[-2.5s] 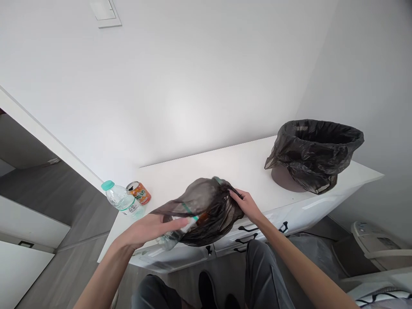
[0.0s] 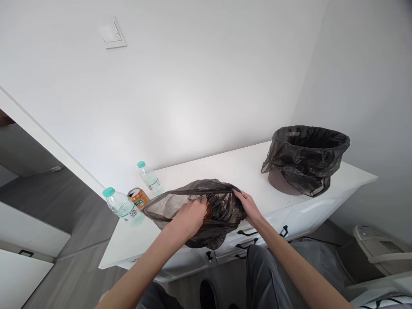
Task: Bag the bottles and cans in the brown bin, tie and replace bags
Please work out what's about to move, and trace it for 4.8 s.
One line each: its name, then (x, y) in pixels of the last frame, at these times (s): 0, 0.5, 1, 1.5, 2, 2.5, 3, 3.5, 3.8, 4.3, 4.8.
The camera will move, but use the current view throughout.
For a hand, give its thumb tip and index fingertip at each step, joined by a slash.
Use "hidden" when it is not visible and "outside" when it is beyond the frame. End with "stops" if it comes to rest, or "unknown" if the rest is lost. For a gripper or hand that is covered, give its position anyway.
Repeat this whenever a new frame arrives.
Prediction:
orange soda can: (206, 210) (206, 208) (113, 202) (110, 242) (121, 227) stops
loose black trash bag: (203, 210) (207, 211) (206, 214) (212, 227) (211, 226) (211, 226) (211, 230) (212, 215) (193, 228) (176, 258) (185, 247)
left hand: (198, 212)/(206, 209) (207, 214)/(207, 204) (117, 211)/(114, 185) (126, 232)/(101, 233) (133, 221)/(111, 221) (129, 240)/(96, 238) (193, 234)/(192, 210) (156, 204)/(168, 190) (151, 207)/(166, 190) (156, 230)/(172, 214) (179, 236)/(182, 216)
right hand: (233, 190)/(228, 189) (236, 187)/(231, 188) (238, 189)/(235, 189) (238, 190)/(235, 190) (237, 190)/(233, 191) (238, 191)/(234, 192) (233, 200)/(234, 202) (252, 202)/(255, 201) (223, 282)/(218, 249) (208, 199)/(209, 197) (202, 212)/(204, 208)

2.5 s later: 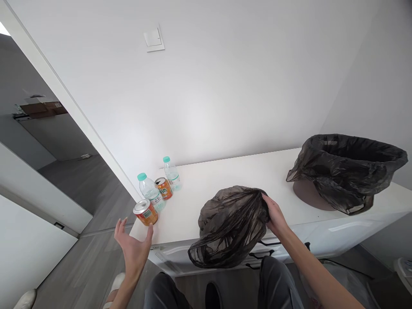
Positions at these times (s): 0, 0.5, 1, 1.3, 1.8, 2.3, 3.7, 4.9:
loose black trash bag: (230, 225) (233, 228) (243, 212) (220, 222) (200, 248) (205, 241) (232, 222) (225, 208)
left hand: (154, 224)/(127, 218) (214, 229)/(214, 206) (187, 194)/(197, 182) (180, 197)/(193, 183) (182, 219)/(197, 206) (198, 229)/(202, 210) (203, 245)/(227, 230) (222, 204)/(223, 193)
right hand: (261, 194)/(256, 194) (260, 201)/(259, 203) (290, 204)/(290, 204) (255, 279)/(245, 246) (231, 197)/(230, 195) (225, 209)/(226, 206) (257, 233)/(249, 206) (258, 207)/(254, 201)

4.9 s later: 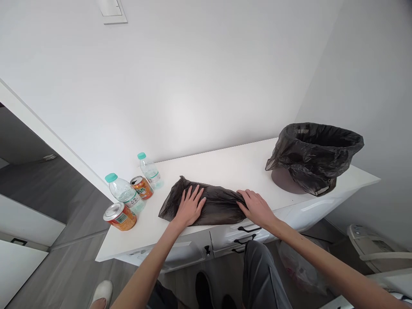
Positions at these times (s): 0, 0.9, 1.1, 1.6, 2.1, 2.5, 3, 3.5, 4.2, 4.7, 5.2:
loose black trash bag: (207, 204) (199, 213) (196, 211) (196, 206) (202, 214) (200, 214) (199, 215) (197, 217) (202, 216) (201, 210) (209, 198)
left hand: (204, 200)/(205, 189) (189, 233)/(198, 227) (185, 238)/(186, 222) (186, 219)/(190, 221) (185, 212)/(188, 202) (206, 219)/(207, 205) (201, 220)/(204, 205) (191, 224)/(195, 208) (186, 228)/(184, 209) (174, 213)/(165, 198) (172, 213)/(161, 196)
right hand: (238, 201)/(235, 194) (195, 190)/(193, 194) (193, 189)/(192, 192) (207, 224)/(201, 204) (209, 201)/(211, 206) (208, 201)/(210, 204) (200, 216)/(198, 202) (202, 215)/(199, 202) (189, 237)/(189, 216) (191, 227)/(193, 210) (203, 211)/(202, 198)

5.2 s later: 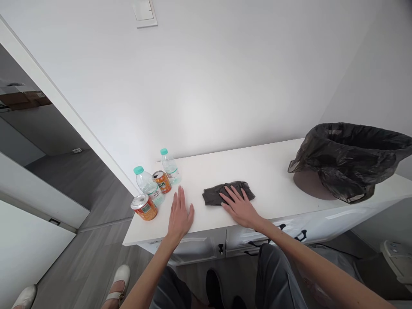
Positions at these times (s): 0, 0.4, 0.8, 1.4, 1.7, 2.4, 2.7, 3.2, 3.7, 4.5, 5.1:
loose black trash bag: (228, 193) (238, 182) (237, 180) (250, 164) (252, 164) (267, 161) stops
brown bin with black liner: (348, 162) (348, 162) (348, 162) (348, 162) (348, 162) (340, 164) (338, 163) (319, 164) (307, 164) (230, 176) (232, 174)
left hand: (191, 204)/(182, 188) (191, 204)/(180, 187) (191, 204)/(181, 188) (190, 204)/(181, 188) (190, 204)/(182, 189) (189, 205)/(179, 191) (188, 205)/(179, 191) (189, 205)/(179, 190) (189, 205)/(180, 191) (189, 206)/(183, 193) (148, 190)/(145, 176)
right hand: (222, 205)/(219, 193) (234, 190)/(231, 181) (230, 197)/(232, 185) (244, 174)/(245, 168) (247, 174)/(248, 168) (324, 150)/(329, 132) (330, 153)/(340, 143) (316, 157)/(321, 151) (309, 156)/(310, 153) (240, 190)/(232, 170) (274, 185)/(272, 181)

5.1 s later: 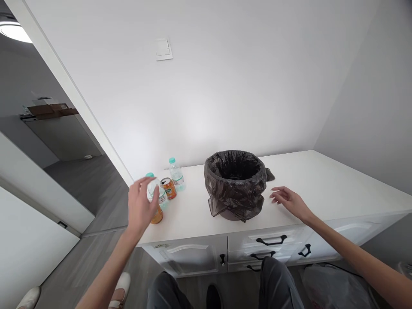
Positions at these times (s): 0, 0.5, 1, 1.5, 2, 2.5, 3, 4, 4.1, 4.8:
clear bottle with teal cap: (157, 192) (157, 192) (157, 192) (157, 192) (157, 192) (157, 192) (157, 192) (215, 156) (226, 150) (218, 172)
clear bottle with teal cap: (176, 175) (176, 175) (186, 133) (223, 163) (224, 168) (215, 176) stops
left hand: (160, 193)/(158, 181) (178, 161)/(175, 153) (185, 135)/(178, 121) (236, 152)/(235, 141) (233, 167)/(231, 160) (226, 159)/(224, 158) (168, 168)/(164, 162) unknown
right hand: (274, 194)/(272, 191) (265, 193)/(264, 193) stops

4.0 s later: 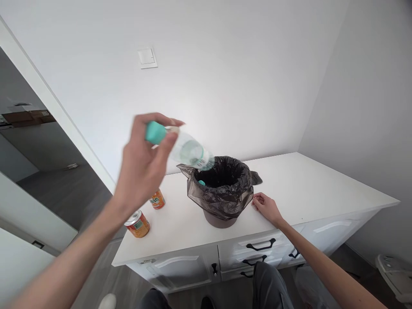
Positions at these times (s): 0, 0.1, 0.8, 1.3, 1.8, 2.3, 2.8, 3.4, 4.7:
clear bottle with teal cap: (199, 167) (207, 161) (205, 180) stops
orange soda can: (157, 200) (157, 200) (157, 200) (159, 199) (204, 160) (224, 181) (224, 181) (224, 181) hidden
orange soda can: (137, 224) (137, 224) (137, 224) (137, 224) (137, 224) (137, 224) (141, 225) (202, 163) (223, 180)

